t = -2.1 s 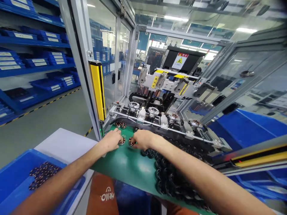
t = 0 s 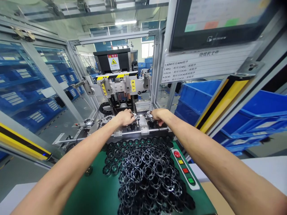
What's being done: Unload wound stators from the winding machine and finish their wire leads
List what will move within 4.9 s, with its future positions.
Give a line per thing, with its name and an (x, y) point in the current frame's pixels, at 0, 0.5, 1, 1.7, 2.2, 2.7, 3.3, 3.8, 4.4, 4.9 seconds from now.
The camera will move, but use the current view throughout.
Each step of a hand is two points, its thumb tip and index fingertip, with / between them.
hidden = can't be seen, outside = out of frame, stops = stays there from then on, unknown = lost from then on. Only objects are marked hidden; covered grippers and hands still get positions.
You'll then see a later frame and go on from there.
copper-wound stator: (134, 116) (108, 148) outside (73, 180) stops
copper-wound stator: (151, 114) (151, 114) (115, 132) (79, 177) (81, 180) stops
unwound black and steel stator core: hidden hidden hidden hidden (100, 161) (75, 173) outside outside outside outside
unwound black and steel stator core: hidden hidden hidden hidden (105, 159) (91, 168) outside outside (75, 214) (67, 213)
left hand: (136, 121)/(133, 118) (108, 163)/(112, 155) outside (74, 186)/(75, 173) (107, 163)/(107, 151) (79, 174)/(83, 156) outside outside/(67, 202) outside/(60, 211) (61, 214)/(61, 199)
right hand: (149, 123)/(152, 121) (149, 122)/(152, 120) (114, 139)/(117, 142) (74, 187)/(80, 177) (107, 160)/(112, 150) (92, 170)/(94, 154) outside/(42, 214) (81, 214)/(80, 201) (81, 214)/(83, 204) (76, 214)/(76, 197)

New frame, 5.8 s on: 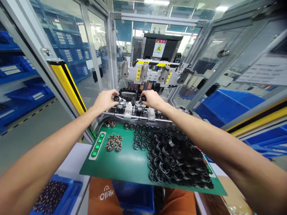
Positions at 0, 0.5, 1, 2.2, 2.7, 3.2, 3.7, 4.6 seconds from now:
unwound black and steel stator core: hidden (137, 146) (137, 146) hidden (128, 151) (87, 188) (101, 166) (99, 164)
unwound black and steel stator core: hidden (143, 147) (143, 147) hidden hidden (133, 186) (123, 167) (123, 164)
left hand: (118, 102)/(119, 96) (123, 100)/(122, 97) (122, 101)/(122, 97) (135, 148)/(136, 144) (130, 157)/(130, 154) (91, 192)/(85, 179) (106, 167)/(105, 158) (103, 167)/(99, 161)
right hand: (139, 101)/(140, 97) (139, 102)/(140, 99) (138, 103)/(139, 100) (139, 149)/(141, 145) (134, 150)/(136, 142) outside/(135, 178) (120, 172)/(120, 163) (121, 171)/(121, 162)

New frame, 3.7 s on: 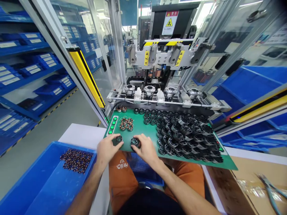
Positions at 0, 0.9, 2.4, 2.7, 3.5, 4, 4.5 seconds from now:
unwound black and steel stator core: (117, 140) (116, 138) (190, 94) (179, 78) (173, 86) (174, 89) (171, 89)
unwound black and steel stator core: (135, 142) (135, 138) (206, 95) (207, 76) (197, 87) (195, 92) (195, 92)
left hand: (121, 141)/(120, 135) (119, 139)/(116, 136) (199, 96)/(189, 89) (181, 83)/(183, 77) (174, 89)/(174, 84) (175, 91)/(174, 87) (156, 88)/(151, 79)
right hand: (133, 146)/(133, 138) (134, 142)/(134, 136) (214, 99)/(210, 89) (204, 81)/(205, 75) (200, 91)/(194, 87) (199, 96)/(194, 89) (200, 95)/(196, 88)

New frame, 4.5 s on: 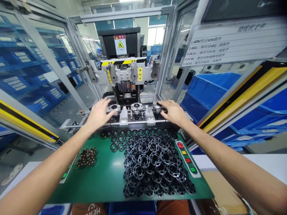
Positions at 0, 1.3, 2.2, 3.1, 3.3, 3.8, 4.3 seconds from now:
copper-wound stator: (81, 162) (81, 162) outside outside outside outside outside
left hand: (115, 109)/(110, 99) (75, 172)/(77, 165) outside outside outside outside outside
right hand: (162, 110)/(158, 103) (192, 139)/(192, 132) (193, 175)/(195, 173) outside outside outside outside

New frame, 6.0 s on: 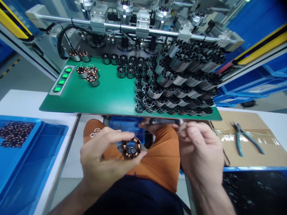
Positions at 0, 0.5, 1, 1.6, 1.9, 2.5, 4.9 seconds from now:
copper-wound stator: (131, 148) (131, 150) (130, 149) (135, 149) (134, 152) (141, 157) (144, 165)
left hand: (142, 143)/(133, 138) (145, 150)/(133, 137) (147, 146)/(138, 137) (147, 146)/(134, 152) (142, 147)/(135, 153) (132, 136)/(146, 162) (139, 167)/(148, 166)
right hand: (182, 130)/(181, 129) (147, 148)/(149, 152) (140, 155)/(142, 136) (139, 144)/(138, 144) (140, 146)/(141, 148) (150, 163)/(150, 166) (151, 178)/(161, 177)

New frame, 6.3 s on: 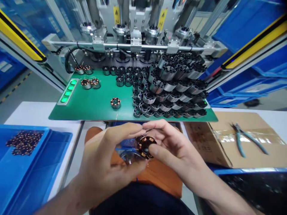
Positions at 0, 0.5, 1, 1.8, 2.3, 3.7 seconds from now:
copper-wound stator: (146, 146) (151, 144) (155, 136) (154, 148) (150, 147) (142, 149)
left hand: (146, 151)/(140, 131) (127, 152)/(143, 153) (136, 141)/(136, 135) (148, 139)/(146, 144) (158, 158)/(148, 130) (153, 150)/(145, 138)
right hand: (146, 145)/(142, 127) (154, 139)/(149, 133) (155, 137)/(157, 126) (155, 146)/(154, 127) (150, 146)/(152, 123) (157, 148)/(161, 148)

